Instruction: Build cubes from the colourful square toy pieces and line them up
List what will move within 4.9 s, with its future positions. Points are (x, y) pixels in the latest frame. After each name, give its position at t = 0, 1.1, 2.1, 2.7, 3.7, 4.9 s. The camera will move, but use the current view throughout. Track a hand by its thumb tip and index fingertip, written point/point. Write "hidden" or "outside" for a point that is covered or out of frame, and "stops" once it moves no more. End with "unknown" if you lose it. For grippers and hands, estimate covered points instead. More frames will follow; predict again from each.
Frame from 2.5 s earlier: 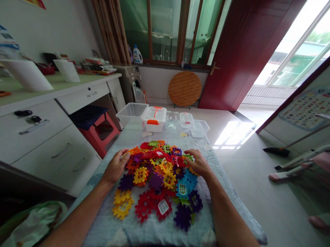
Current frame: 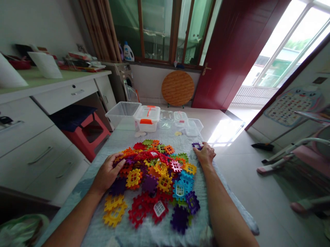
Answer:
purple window square piece: (192, 202) (192, 202) (196, 194) (202, 163) stops
solid purple square piece: (179, 219) (179, 219) (179, 219) (179, 219) (187, 214) (202, 161)
left hand: (125, 160)/(123, 155) (147, 145)/(148, 141) (152, 150)/(151, 147) (124, 153)/(125, 152) stops
right hand: (195, 147)/(202, 143) (193, 147)/(193, 146) (201, 203)/(193, 183) (207, 162)/(204, 158) (193, 215)/(191, 218) (198, 164)/(204, 160)

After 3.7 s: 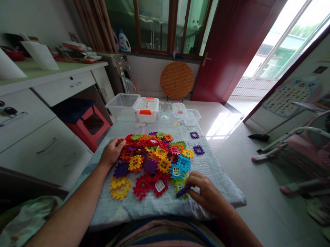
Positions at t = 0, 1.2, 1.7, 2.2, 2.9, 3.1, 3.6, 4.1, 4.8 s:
solid purple square piece: (184, 190) (199, 148) (199, 143) (194, 133) stops
left hand: (125, 141)/(125, 140) (125, 141)/(125, 141) (125, 141)/(126, 141) (125, 142)/(126, 141) (125, 142)/(126, 141) (125, 141)/(126, 141) (124, 137)/(124, 134) (160, 134)/(161, 131) (167, 144)/(170, 138)
right hand: (189, 189)/(187, 191) (195, 151)/(201, 147) (196, 145)/(201, 141) (191, 135)/(196, 132) (192, 135)/(198, 132) (192, 135)/(198, 131) (192, 136)/(191, 137) (184, 143)/(181, 142) (183, 143)/(180, 140)

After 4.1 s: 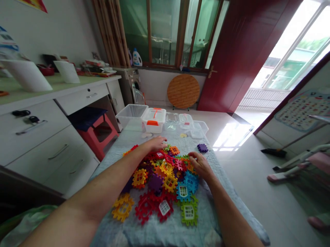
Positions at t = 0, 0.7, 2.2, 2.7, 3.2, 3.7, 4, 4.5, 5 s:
orange square piece: (174, 150) (178, 151) (186, 158) (193, 156) (195, 159) (195, 163) (192, 160) (197, 157) (197, 159)
left hand: (166, 146)/(167, 143) (173, 157)/(177, 150) (133, 156)/(134, 152) (128, 156)/(131, 153) (130, 157)/(131, 155) stops
right hand: (191, 157)/(188, 156) (190, 157)/(187, 154) (189, 161)/(187, 160) (196, 154)/(195, 152) (199, 157)/(198, 154) (189, 165)/(190, 165) (194, 160)/(196, 161) (200, 159)/(201, 160) (194, 161)/(201, 158)

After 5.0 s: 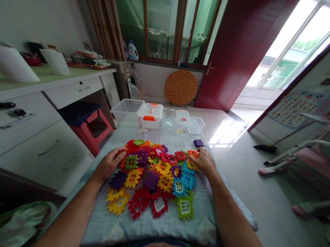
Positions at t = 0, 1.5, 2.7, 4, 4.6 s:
orange square piece: (193, 154) (195, 149) (187, 144) stops
right hand: (191, 155)/(196, 153) (194, 152)/(199, 147) (189, 149)/(187, 144) (184, 162)/(176, 153) (188, 158)/(184, 152)

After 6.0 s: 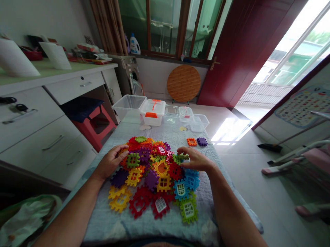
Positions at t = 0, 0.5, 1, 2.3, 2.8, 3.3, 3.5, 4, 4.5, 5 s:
green window square piece: (184, 156) (181, 157) (183, 156) (181, 142) stops
left hand: (128, 152)/(129, 148) (128, 152)/(129, 148) (128, 152)/(129, 148) (128, 152)/(129, 148) (128, 152)/(129, 148) (128, 152)/(129, 148) (128, 152)/(129, 148) (128, 152)/(129, 148) (127, 144)/(127, 140) (155, 140)/(153, 141)
right hand: (183, 165)/(178, 155) (176, 164)/(175, 150) (183, 163)/(180, 152) (185, 144)/(181, 132) (182, 147)/(177, 134) (192, 146)/(187, 134) (191, 145)/(186, 135) (183, 148)/(178, 136) (184, 147)/(180, 134) (200, 154)/(196, 152)

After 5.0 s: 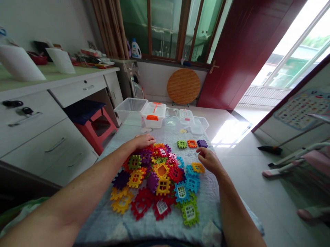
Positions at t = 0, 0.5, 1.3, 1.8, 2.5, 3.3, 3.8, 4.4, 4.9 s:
solid green square piece: (139, 141) (139, 141) (139, 141) (139, 141) (139, 141) (131, 148) (126, 153) (116, 166) (116, 165)
left hand: (156, 142)/(154, 143) (148, 145)/(147, 143) (147, 151)/(149, 151) (167, 149)/(167, 148) (156, 150)/(156, 152) (136, 144)/(139, 145) (134, 142)/(138, 139) (121, 155)/(124, 148) (121, 168)/(120, 154)

